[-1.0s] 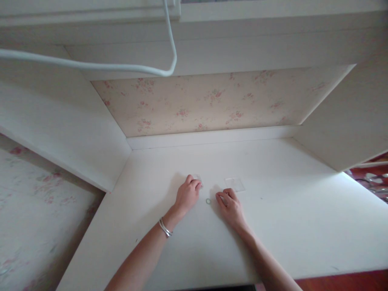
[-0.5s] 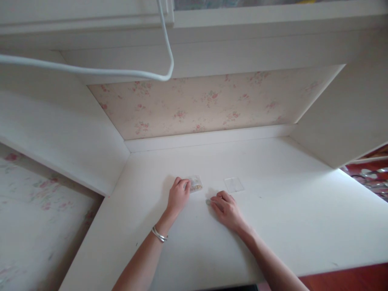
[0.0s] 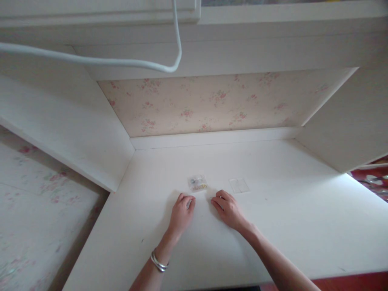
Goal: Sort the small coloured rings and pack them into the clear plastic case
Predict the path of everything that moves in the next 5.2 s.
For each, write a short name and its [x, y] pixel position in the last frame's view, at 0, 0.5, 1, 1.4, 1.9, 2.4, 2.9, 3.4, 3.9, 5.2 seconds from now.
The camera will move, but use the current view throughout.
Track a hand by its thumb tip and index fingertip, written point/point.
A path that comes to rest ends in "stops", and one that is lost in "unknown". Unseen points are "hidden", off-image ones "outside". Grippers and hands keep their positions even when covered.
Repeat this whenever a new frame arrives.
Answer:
clear plastic case with coloured rings: [198, 184] [198, 184] [198, 184] [198, 184] [198, 184] [198, 184] [198, 183] [198, 183] [201, 190] [204, 201]
clear plastic lid: [239, 185] [239, 185] [239, 185] [239, 185] [239, 185] [239, 185] [239, 185] [239, 185] [227, 184] [205, 196]
small pale ring: [210, 198] [203, 180] hidden hidden hidden hidden hidden hidden hidden hidden
left hand: [193, 200]/[196, 200] [192, 202]/[196, 203] [193, 203]/[196, 204] [209, 206]/[210, 206] [208, 205]/[213, 206] [203, 181]/[205, 183] [192, 180]/[193, 180] [191, 186]/[190, 183] [195, 192]/[194, 186] [203, 211]/[199, 190]
right hand: [215, 201]/[211, 203] [204, 179]/[202, 179] [216, 183]/[214, 183] [226, 193]/[223, 193] [228, 192]/[225, 192] [228, 191]/[225, 192] [232, 191]/[228, 190] [238, 193]/[236, 191] [238, 188]/[235, 187] [215, 200]/[211, 196]

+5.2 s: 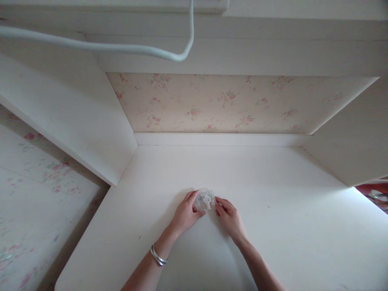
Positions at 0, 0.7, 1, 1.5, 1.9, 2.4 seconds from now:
right hand: [217, 203]/[213, 199] [216, 200]/[212, 196] [216, 200]/[212, 197] [217, 199]/[212, 198] [216, 199]/[212, 199] [211, 200]/[209, 191]

